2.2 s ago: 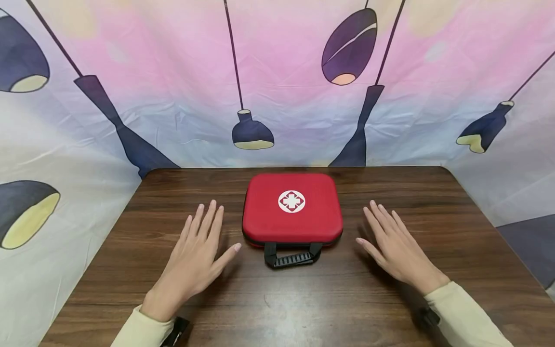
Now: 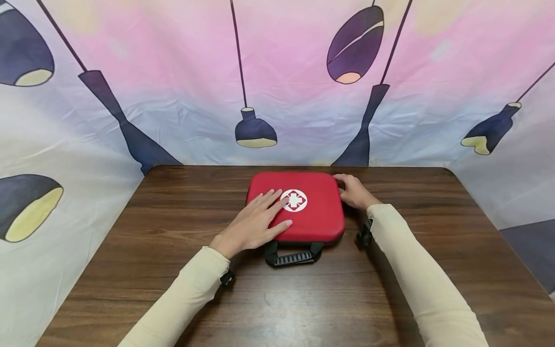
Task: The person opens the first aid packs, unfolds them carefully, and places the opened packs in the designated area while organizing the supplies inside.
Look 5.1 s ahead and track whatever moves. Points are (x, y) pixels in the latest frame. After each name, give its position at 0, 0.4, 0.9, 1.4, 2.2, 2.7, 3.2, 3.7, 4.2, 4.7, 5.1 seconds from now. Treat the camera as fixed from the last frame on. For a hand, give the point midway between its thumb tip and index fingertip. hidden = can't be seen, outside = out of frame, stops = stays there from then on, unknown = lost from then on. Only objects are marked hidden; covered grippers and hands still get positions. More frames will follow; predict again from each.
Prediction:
right hand: (325, 184) (327, 185) (330, 184) (331, 184) (336, 192) (339, 200) (340, 205) (343, 217) (342, 231) (334, 241) (325, 243)

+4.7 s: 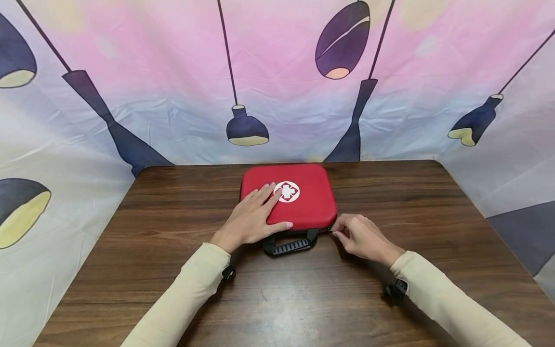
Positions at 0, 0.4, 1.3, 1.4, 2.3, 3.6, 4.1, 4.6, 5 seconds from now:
red first aid case: (288, 199) (288, 198) (279, 200) (277, 200) (267, 207) (272, 211) stops
right hand: (328, 235) (319, 238) (327, 222) (326, 219) (316, 201) (308, 187) (309, 191) (311, 198) (313, 204)

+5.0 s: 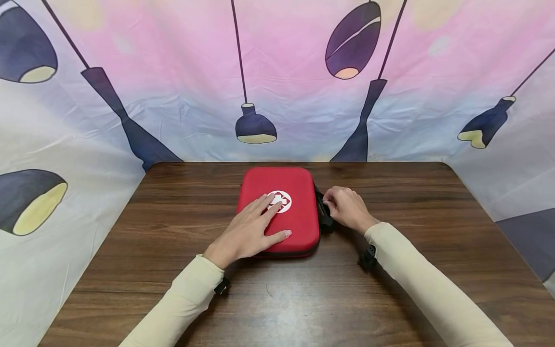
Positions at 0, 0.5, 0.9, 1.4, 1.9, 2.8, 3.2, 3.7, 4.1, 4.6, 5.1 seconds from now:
right hand: (320, 203) (324, 215) (325, 226) (323, 238) (321, 248) (301, 261) (302, 259) (316, 244) (324, 229) (328, 211) (325, 199)

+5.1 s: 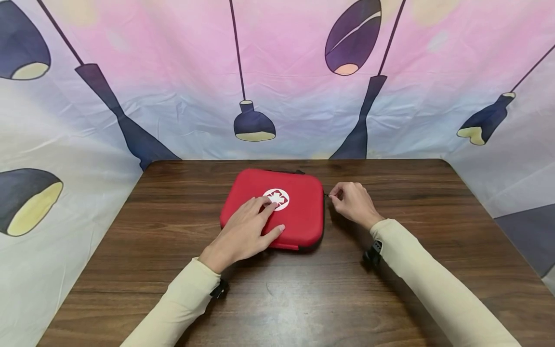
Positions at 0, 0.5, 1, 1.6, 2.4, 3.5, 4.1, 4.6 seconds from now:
right hand: (325, 197) (323, 193) (325, 199) (329, 215) (331, 236) (324, 245) (326, 240) (328, 224)

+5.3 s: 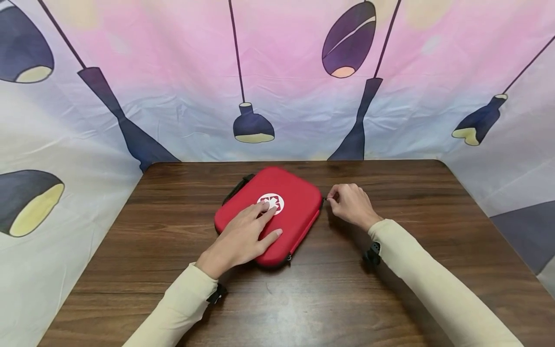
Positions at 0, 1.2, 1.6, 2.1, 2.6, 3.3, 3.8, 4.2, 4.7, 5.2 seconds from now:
red first aid case: (270, 212) (282, 213) (283, 209) (284, 206) (284, 206) (283, 206) (285, 204) (286, 203) (289, 199) (292, 198)
left hand: (270, 222) (289, 235) (292, 229) (290, 224) (247, 224) (242, 236) (243, 232) (247, 225) (256, 217) (274, 208)
right hand: (324, 199) (316, 183) (319, 184) (318, 185) (315, 187) (303, 204) (305, 205) (311, 204) (314, 204) (295, 192)

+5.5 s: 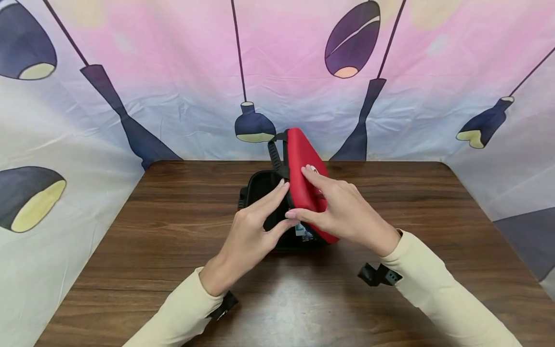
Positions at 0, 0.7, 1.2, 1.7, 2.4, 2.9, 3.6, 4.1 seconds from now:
red first aid case: (295, 198) (302, 197) (312, 200) (308, 201) (312, 205) stops
left hand: (286, 205) (267, 201) (233, 221) (228, 219) (226, 214) stops
right hand: (290, 190) (318, 181) (354, 178) (372, 188) (390, 199) (391, 211) (390, 219) (350, 200)

